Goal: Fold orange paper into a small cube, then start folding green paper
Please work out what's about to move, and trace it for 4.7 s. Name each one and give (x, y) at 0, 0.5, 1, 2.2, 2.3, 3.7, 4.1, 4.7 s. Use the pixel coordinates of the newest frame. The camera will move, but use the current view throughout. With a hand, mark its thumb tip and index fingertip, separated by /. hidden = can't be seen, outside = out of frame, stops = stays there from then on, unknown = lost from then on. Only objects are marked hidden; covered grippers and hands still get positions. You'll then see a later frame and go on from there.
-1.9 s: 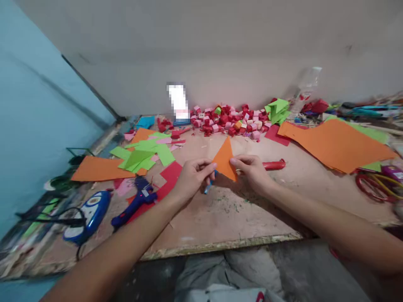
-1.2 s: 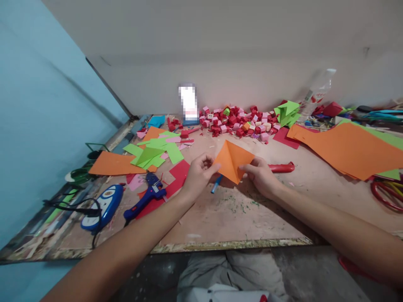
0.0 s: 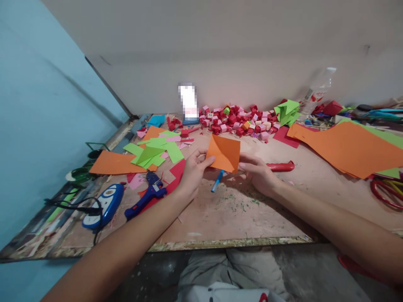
small orange paper square: (224, 154) (232, 162) (228, 168) (232, 176) (233, 175) (232, 180) (232, 183) (229, 174)
left hand: (219, 157)/(211, 154) (227, 161)/(223, 158) (218, 154)/(220, 157) (231, 164)/(228, 166) (230, 163)/(227, 169) (230, 164)/(229, 174) (229, 167)/(228, 177) (229, 164)/(226, 173)
right hand: (238, 165)/(229, 154) (235, 165)/(232, 160) (238, 168)/(231, 160) (230, 168)/(230, 173) (230, 171)/(231, 172) (230, 168)/(229, 175) (233, 164)/(233, 175) (230, 167)/(230, 177)

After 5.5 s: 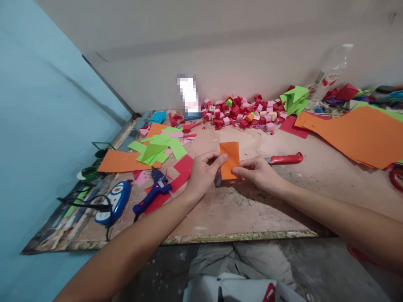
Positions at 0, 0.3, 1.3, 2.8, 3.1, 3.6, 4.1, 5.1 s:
small orange paper square: (230, 160) (220, 145) (236, 175) (214, 157) (226, 158) (234, 154) (231, 156) (234, 159)
left hand: (229, 154)/(225, 165) (216, 148)/(215, 161) (234, 160)/(232, 167) (208, 141)/(205, 146) (225, 149)/(222, 154) (230, 154)/(228, 154) (236, 161)/(231, 165) (229, 158)/(230, 155)
right hand: (230, 169)/(235, 180) (235, 159)/(233, 172) (236, 161)/(238, 171) (238, 157)/(236, 165) (239, 159)/(233, 154) (239, 156)/(237, 148) (234, 163)/(228, 154) (237, 163)/(233, 160)

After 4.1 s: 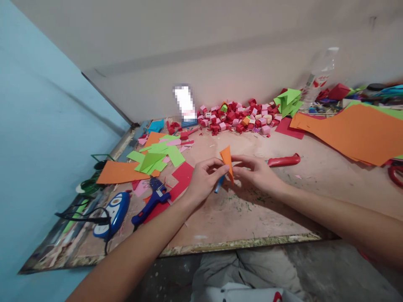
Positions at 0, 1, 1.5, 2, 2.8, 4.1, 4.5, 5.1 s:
small orange paper square: (227, 162) (230, 165) (228, 168) (230, 174) (232, 174) (230, 166) stops
left hand: (232, 166)/(228, 170) (225, 164)/(226, 161) (213, 157)/(217, 159) (231, 168)/(224, 149) (228, 164)/(227, 173) (229, 165)/(226, 175) (229, 164)/(225, 172) (229, 163)/(226, 170)
right hand: (230, 169)/(224, 159) (233, 168)/(230, 166) (240, 169)/(230, 162) (230, 174)/(229, 173) (229, 173)/(234, 177) (231, 168)/(238, 179) (230, 168)/(238, 182) (228, 170)/(232, 181)

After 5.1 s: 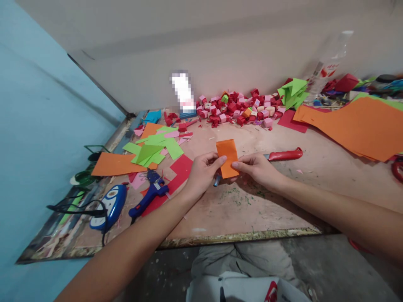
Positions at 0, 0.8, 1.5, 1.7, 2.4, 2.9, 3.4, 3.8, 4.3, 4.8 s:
small orange paper square: (227, 159) (224, 155) (231, 164) (233, 165) (234, 167) (235, 168) (235, 183) (234, 183) (224, 170) (225, 156)
left hand: (229, 157)/(225, 163) (223, 152)/(220, 162) (231, 160)/(228, 169) (233, 162)/(230, 171) (235, 165)/(233, 171) (236, 167)/(234, 173) (235, 164)/(232, 165) (232, 162)/(230, 166) (218, 151)/(217, 156) (223, 153)/(219, 162)
right hand: (228, 163)/(232, 175) (226, 168)/(229, 177) (230, 161)/(239, 176) (232, 159)/(238, 173) (238, 153)/(241, 164) (240, 151)/(242, 161) (230, 168)/(238, 178) (228, 171)/(232, 181) (228, 169)/(232, 181) (229, 159)/(230, 168)

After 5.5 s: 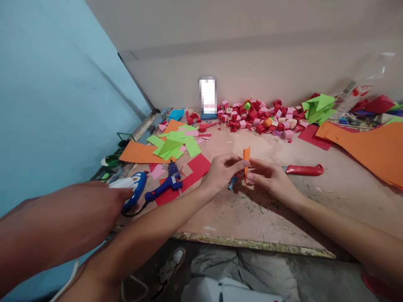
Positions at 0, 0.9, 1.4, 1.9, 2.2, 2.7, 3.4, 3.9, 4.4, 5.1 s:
small orange paper square: (246, 163) (248, 166) (250, 164) (247, 160) (242, 159) (235, 156) (248, 160) stops
dark blue glue gun: (167, 185) (167, 185) (167, 185) (167, 185) (167, 185) (167, 185) (167, 185) (169, 184) (180, 185) (176, 186)
left hand: (254, 162)/(244, 167) (242, 165)/(240, 164) (246, 164)/(246, 161) (243, 158)/(243, 155) (245, 160)/(241, 153) (241, 157)/(238, 152) (248, 167)/(242, 153) (163, 189)/(168, 183) (174, 192)/(180, 185) (247, 158)/(242, 153)
right hand: (244, 175)/(239, 161) (250, 167)/(246, 166) (252, 164)/(251, 167) (254, 162)/(249, 163) (250, 165)/(249, 171) (251, 172)/(246, 164) (254, 166)/(253, 170) (251, 166)/(251, 172) (250, 168)/(249, 174) (254, 160)/(252, 165)

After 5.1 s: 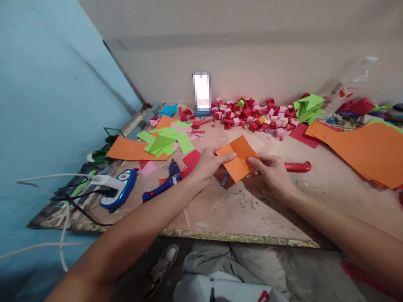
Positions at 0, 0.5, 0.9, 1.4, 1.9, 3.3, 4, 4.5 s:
small orange paper square: (238, 159) (231, 153) (230, 153) (231, 152) (229, 155) (239, 163) stops
left hand: (239, 154)/(235, 150) (228, 149)/(227, 146) (230, 149)/(226, 143) (233, 150)/(228, 146) (232, 148)/(227, 146) (244, 166)/(243, 168) (245, 167)/(241, 169) (243, 170)/(243, 168)
right hand: (246, 157)/(244, 161) (253, 155)/(242, 158) (250, 157)/(242, 157) (254, 156)/(248, 161) (249, 163)/(242, 155) (241, 165)/(244, 171) (241, 169)/(241, 170) (241, 168)/(242, 170)

